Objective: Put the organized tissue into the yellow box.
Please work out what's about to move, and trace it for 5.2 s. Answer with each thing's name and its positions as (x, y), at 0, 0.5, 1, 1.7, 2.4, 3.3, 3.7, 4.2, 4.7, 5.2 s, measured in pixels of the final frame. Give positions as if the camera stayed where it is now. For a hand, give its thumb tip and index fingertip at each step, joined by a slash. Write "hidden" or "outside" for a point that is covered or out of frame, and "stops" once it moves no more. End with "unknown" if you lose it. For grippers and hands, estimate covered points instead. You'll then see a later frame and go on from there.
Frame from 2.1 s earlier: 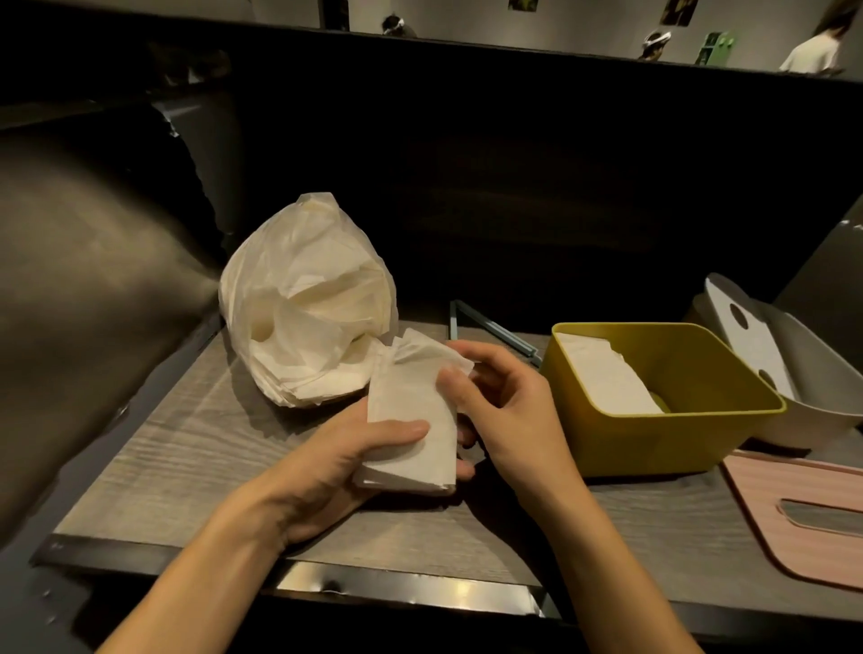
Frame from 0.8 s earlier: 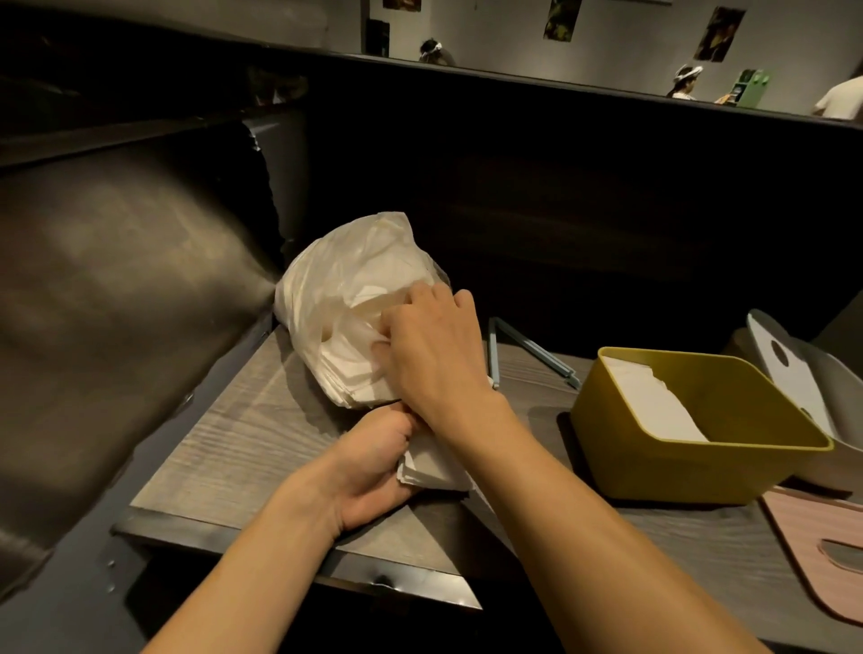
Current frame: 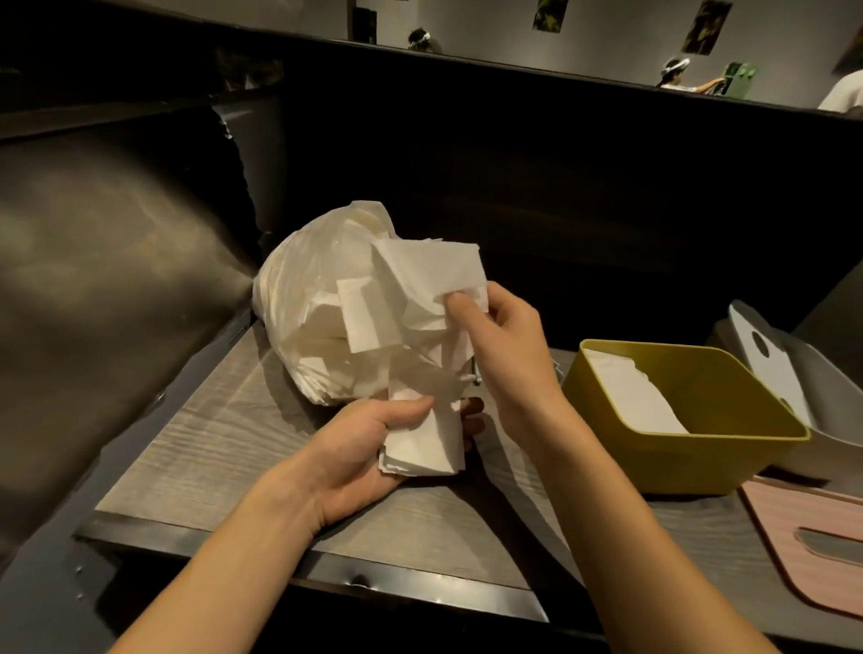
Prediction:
stack of white tissues: (425, 425) (425, 422) (434, 414) (421, 398) (411, 388) (425, 397) (416, 396) (432, 399) (436, 401) (434, 409)
left hand: (432, 405)/(455, 402) (433, 405)/(456, 395) (436, 371)/(464, 372) (431, 402)/(434, 370) (422, 386)/(429, 358) (424, 383)/(431, 361) (426, 445)/(432, 357) (444, 413)/(450, 366) (399, 351)/(455, 363) (429, 361)/(462, 370)
right hand: (452, 301)/(439, 300) (496, 339)/(466, 335) (476, 382)/(473, 361) (492, 377)/(479, 361) (541, 352)/(540, 338) (491, 369)/(486, 354) (533, 357)/(505, 330) (484, 370)/(496, 349) (493, 368)/(486, 348) (461, 404)/(479, 352)

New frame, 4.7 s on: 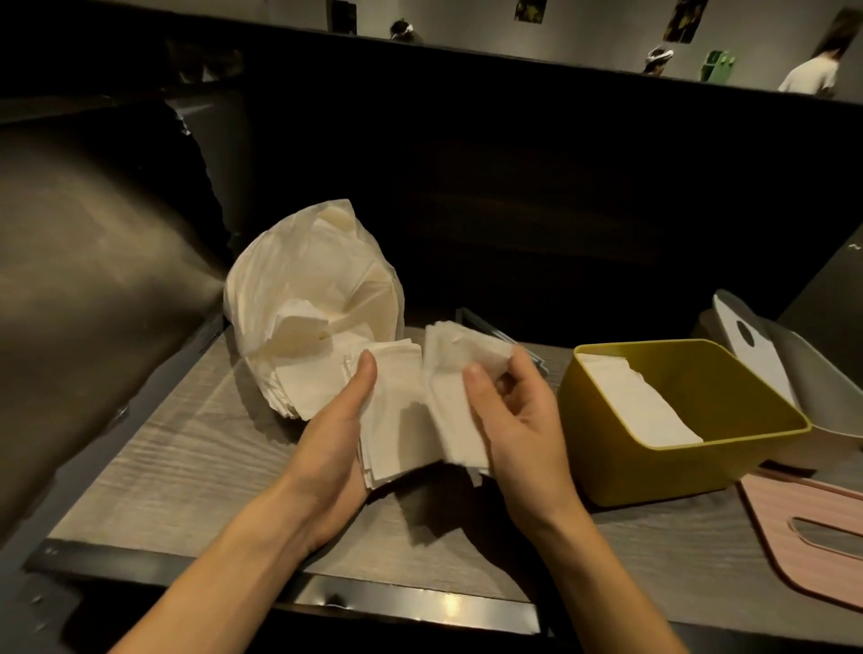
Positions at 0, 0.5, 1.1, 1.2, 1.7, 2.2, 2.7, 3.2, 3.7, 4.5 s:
stack of white tissues: (411, 407) (411, 416) (448, 411) (448, 418) (449, 415) (459, 411) (457, 413) (456, 411) (504, 421) (639, 382)
left hand: (371, 355)/(432, 366) (403, 366)/(440, 373) (424, 419)/(427, 387) (419, 423)/(414, 368) (436, 439)/(406, 340) (415, 420)/(409, 335) (418, 422)/(407, 333) (417, 425)/(399, 341) (464, 372)/(475, 350) (619, 327)/(617, 301)
right hand: (469, 371)/(462, 350) (438, 409)/(456, 353) (479, 432)/(481, 397) (478, 435)/(480, 380) (464, 440)/(497, 339) (487, 422)/(523, 338) (492, 431)/(531, 338) (480, 421)/(519, 339) (541, 426)/(550, 393) (701, 382)/(680, 371)

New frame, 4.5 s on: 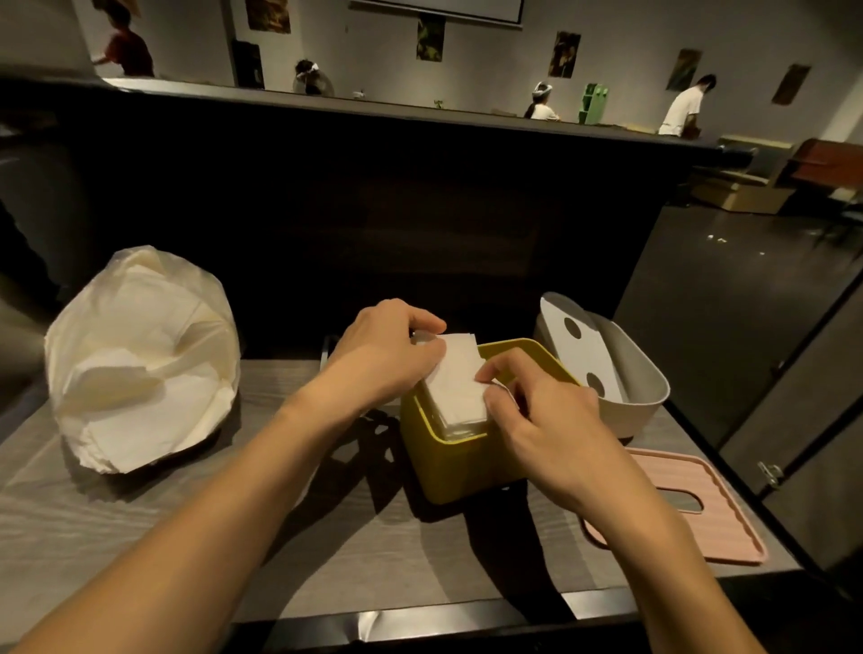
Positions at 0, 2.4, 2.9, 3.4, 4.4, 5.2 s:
stack of white tissues: hidden hidden hidden (158, 320) (270, 441) (260, 449)
right hand: (493, 378)/(479, 370) (149, 394)/(166, 318) (74, 360)/(120, 313) (134, 340)/(159, 279) (282, 418)/(302, 350) (263, 459)/(239, 426)

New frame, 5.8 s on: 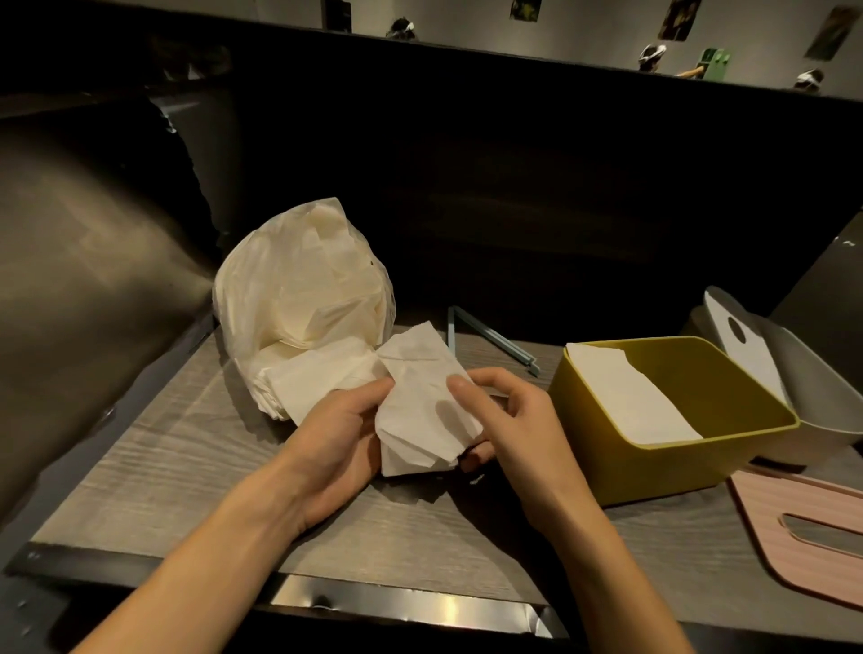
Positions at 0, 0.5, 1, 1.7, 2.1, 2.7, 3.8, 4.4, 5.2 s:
stack of white tissues: (423, 402) (425, 413) (419, 404) (419, 408) (410, 406) (444, 406) (400, 410) (396, 448) (392, 428)
left hand: (405, 378)/(435, 371) (394, 354)/(440, 366) (408, 375)/(436, 374) (416, 387)/(441, 384) (420, 393)/(430, 380) (446, 424)/(452, 403) (398, 371)/(431, 372) (418, 432)/(435, 395) (409, 410)/(426, 379)
right hand: (454, 382)/(449, 378) (458, 384)/(459, 374) (429, 392)/(432, 398) (456, 383)/(459, 375) (425, 408)/(446, 425) (484, 353)/(471, 324) (416, 430)/(457, 338) (362, 335)/(332, 282) (352, 301)/(333, 294)

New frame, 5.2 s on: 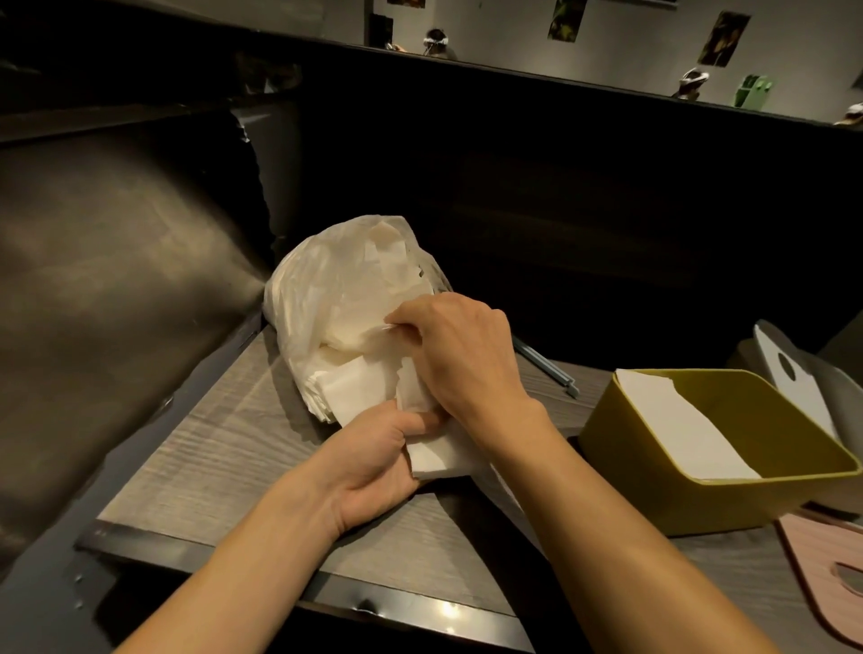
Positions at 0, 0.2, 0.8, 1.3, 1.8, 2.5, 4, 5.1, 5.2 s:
stack of white tissues: (436, 438) (438, 434) (437, 412) (459, 410) (469, 432) (464, 404) (458, 407) (500, 436) (498, 430)
left hand: (456, 422)/(470, 392) (455, 419)/(475, 398) (441, 409)/(465, 394) (431, 351)/(483, 373) (478, 475)/(495, 420) (454, 414)/(466, 387) (448, 375)/(481, 377) (481, 450)/(445, 352) (475, 441)/(445, 353)
right hand: (405, 311)/(385, 302) (403, 298)/(396, 290) (510, 282)/(496, 276) (499, 381)/(491, 374) (491, 375)/(482, 366) (545, 376)/(541, 363) (483, 445)/(517, 384) (525, 452)/(546, 377) (530, 448)/(554, 376)

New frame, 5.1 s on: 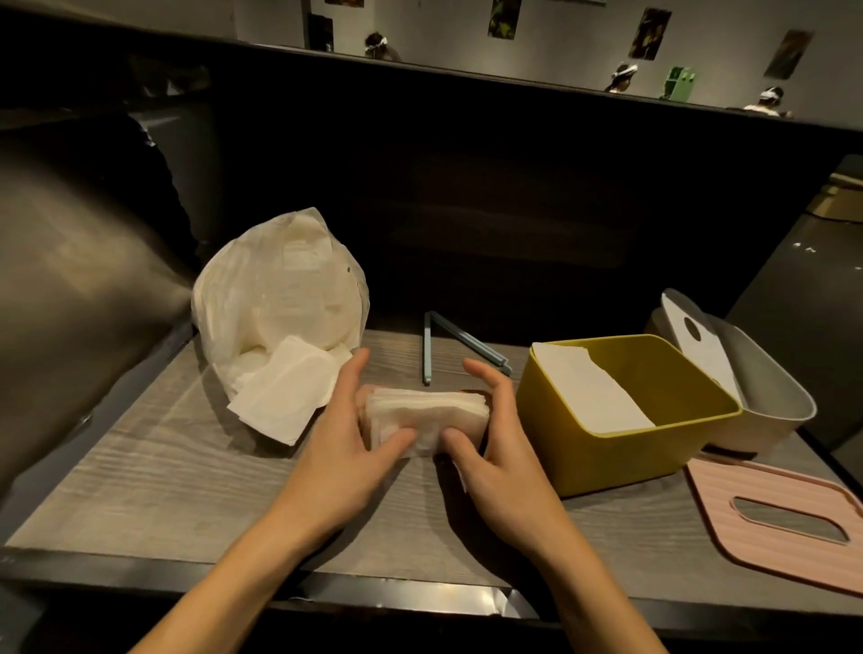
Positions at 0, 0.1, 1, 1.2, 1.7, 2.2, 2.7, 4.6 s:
stack of white tissues: (425, 419) (423, 413) (439, 417) (517, 369) (585, 376) (589, 384) (595, 387) (599, 388)
left hand: (409, 435)/(368, 343) (403, 427)/(368, 345) (409, 388)/(410, 357) (496, 326)/(494, 301) (569, 331)/(565, 297) (589, 345)/(590, 338) (602, 379)/(576, 387) (406, 448)/(397, 444)
right hand: (450, 432)/(462, 357) (454, 427)/(467, 356) (478, 434)/(492, 413) (567, 387)/(558, 383) (638, 381)/(634, 384) (646, 399)/(608, 389) (616, 429)/(605, 429) (300, 410)/(254, 363)

